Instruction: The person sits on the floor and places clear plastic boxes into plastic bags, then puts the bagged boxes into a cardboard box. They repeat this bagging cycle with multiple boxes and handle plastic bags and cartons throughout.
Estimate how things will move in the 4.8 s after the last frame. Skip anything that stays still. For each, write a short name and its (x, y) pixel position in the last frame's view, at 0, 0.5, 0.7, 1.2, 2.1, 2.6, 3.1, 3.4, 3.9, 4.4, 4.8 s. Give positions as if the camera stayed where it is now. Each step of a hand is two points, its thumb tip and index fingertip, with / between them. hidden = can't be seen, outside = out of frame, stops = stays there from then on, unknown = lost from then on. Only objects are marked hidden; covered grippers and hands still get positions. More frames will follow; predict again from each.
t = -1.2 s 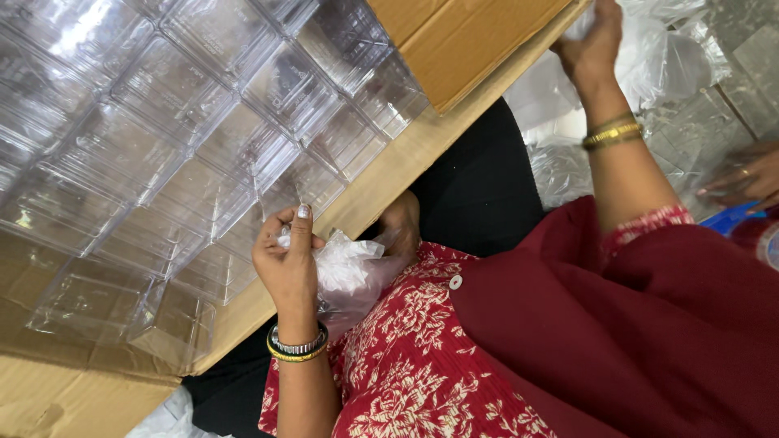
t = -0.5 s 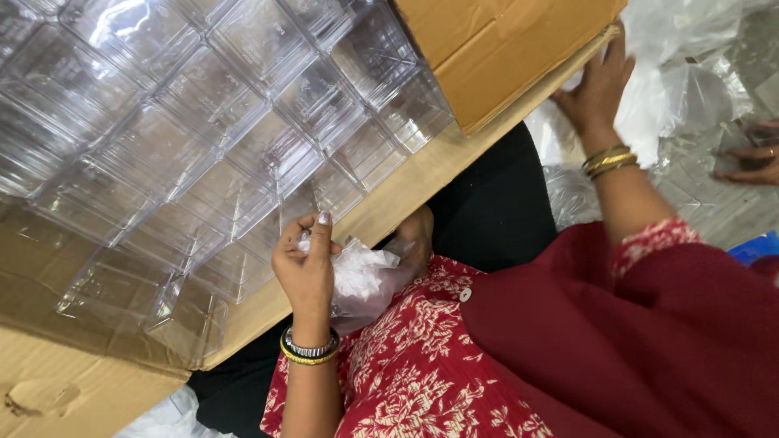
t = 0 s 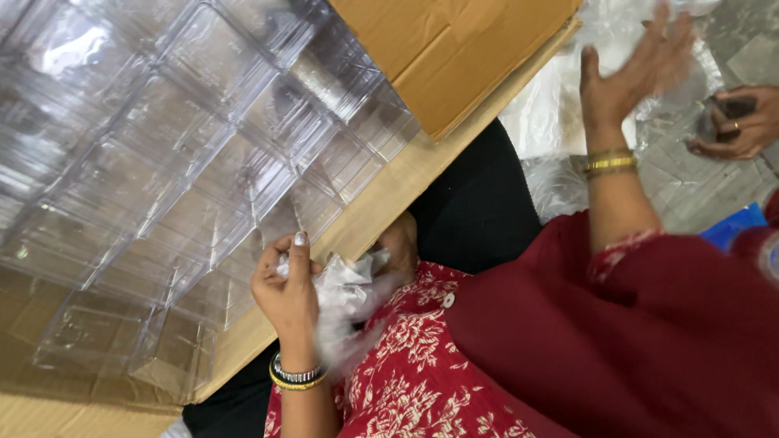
crumpled thin plastic bag: (341, 304) (336, 296) (336, 297) (338, 289) (333, 302) (278, 411) outside (361, 395) (495, 261) (505, 187) (494, 188)
flat stack of white plastic bags: (548, 112) (548, 112) (548, 112) (548, 112) (548, 112) (548, 112) (548, 112) (548, 112) (548, 112) (592, 106) (588, 128)
loose heap of clear plastic bags: (633, 43) (618, 19) (603, 3) (641, 3) stops
small wad of white plastic bags: hidden hidden hidden hidden hidden hidden hidden hidden (565, 369) (588, 308) (588, 308)
left hand: (302, 239)/(305, 241) (303, 235)/(307, 238) (304, 236)/(306, 238) (306, 235)/(308, 235) (303, 246)/(301, 236) (229, 379)/(211, 372) outside outside/(247, 389) (544, 283)/(537, 249) (532, 195)/(528, 213) (520, 202)/(510, 219)
right hand: (586, 45)/outside (599, 25)/outside (596, 11)/outside (463, 90)/(482, 42) (599, 39)/(598, 24) outside/(221, 319) outside/(257, 408) (383, 379)/(366, 363) (512, 304)/(490, 285) (583, 113)/(599, 64) (580, 153)/(615, 96)

